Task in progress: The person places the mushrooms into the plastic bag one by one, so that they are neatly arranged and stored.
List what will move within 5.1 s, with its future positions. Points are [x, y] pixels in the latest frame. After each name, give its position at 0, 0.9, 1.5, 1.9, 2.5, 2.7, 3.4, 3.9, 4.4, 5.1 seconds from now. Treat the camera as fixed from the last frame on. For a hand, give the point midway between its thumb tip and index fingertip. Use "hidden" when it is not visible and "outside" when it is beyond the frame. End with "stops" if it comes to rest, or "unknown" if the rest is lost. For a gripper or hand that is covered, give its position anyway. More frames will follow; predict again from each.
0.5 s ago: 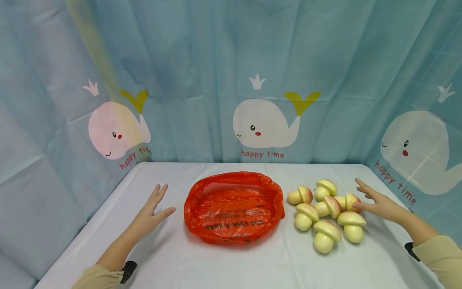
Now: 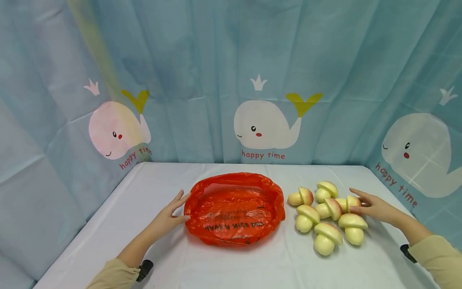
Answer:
yellow toy mushroom: [350, 205] [357, 194] [354, 181] [344, 177] [328, 169] [322, 168] [301, 162] [285, 163] [274, 164] [260, 166]
right hand: [349, 201] [357, 191] [356, 178] [346, 173] [330, 164] [324, 162] [301, 158] [284, 158] [272, 158] [257, 161]

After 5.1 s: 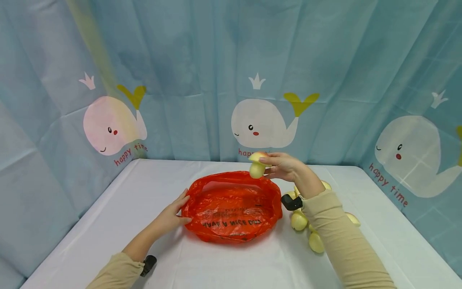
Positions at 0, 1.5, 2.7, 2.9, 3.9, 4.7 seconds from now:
yellow toy mushroom: [258, 165] [219, 193] [215, 193] stops
right hand: [256, 159] [216, 189] [216, 188] [216, 189] [217, 187] [241, 170]

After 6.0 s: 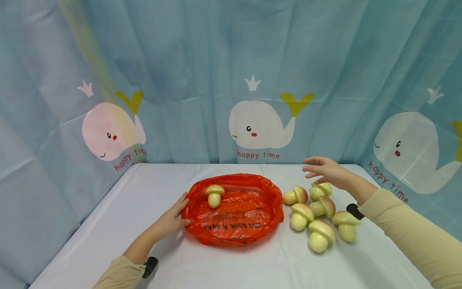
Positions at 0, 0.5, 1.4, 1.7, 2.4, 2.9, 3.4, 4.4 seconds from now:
yellow toy mushroom: [346, 226] [346, 226] [346, 226] [346, 226] [346, 225] [350, 219] [346, 205] [306, 182]
left hand: [184, 211] [185, 211] [185, 212] [184, 212] [183, 213] [184, 212] [184, 212] [190, 200]
right hand: [300, 164] [321, 176] [340, 206] [340, 214] [341, 217] [342, 210] [338, 197] [300, 175]

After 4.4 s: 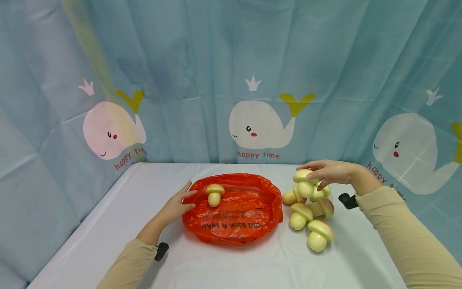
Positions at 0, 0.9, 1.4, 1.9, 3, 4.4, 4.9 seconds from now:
yellow toy mushroom: [305, 182] [275, 172] [264, 172] [256, 174] [241, 180] [235, 189] [236, 189]
right hand: [299, 175] [271, 166] [260, 165] [249, 168] [238, 176] [231, 185] [233, 184]

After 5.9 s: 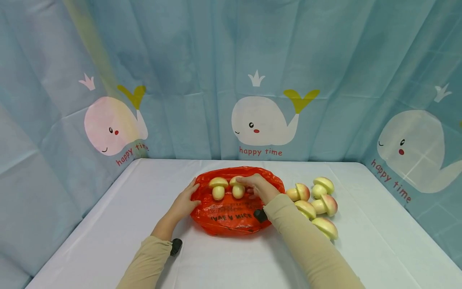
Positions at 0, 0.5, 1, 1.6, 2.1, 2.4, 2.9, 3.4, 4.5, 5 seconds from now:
right hand: [236, 181] [237, 182] [241, 178] [262, 166] [288, 167] [299, 164] [317, 160] [322, 167] [320, 180] [320, 176]

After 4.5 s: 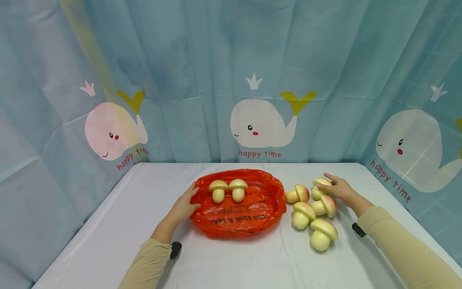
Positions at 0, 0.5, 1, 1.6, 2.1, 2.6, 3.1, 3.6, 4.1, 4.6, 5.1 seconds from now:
yellow toy mushroom: [320, 189] [323, 186] [320, 178] [309, 172] [296, 168] [282, 172] [270, 176] [261, 183] [257, 187] stops
right hand: [319, 181] [319, 177] [318, 170] [306, 166] [293, 164] [279, 170] [268, 173] [257, 180] [253, 184] [253, 186] [260, 180]

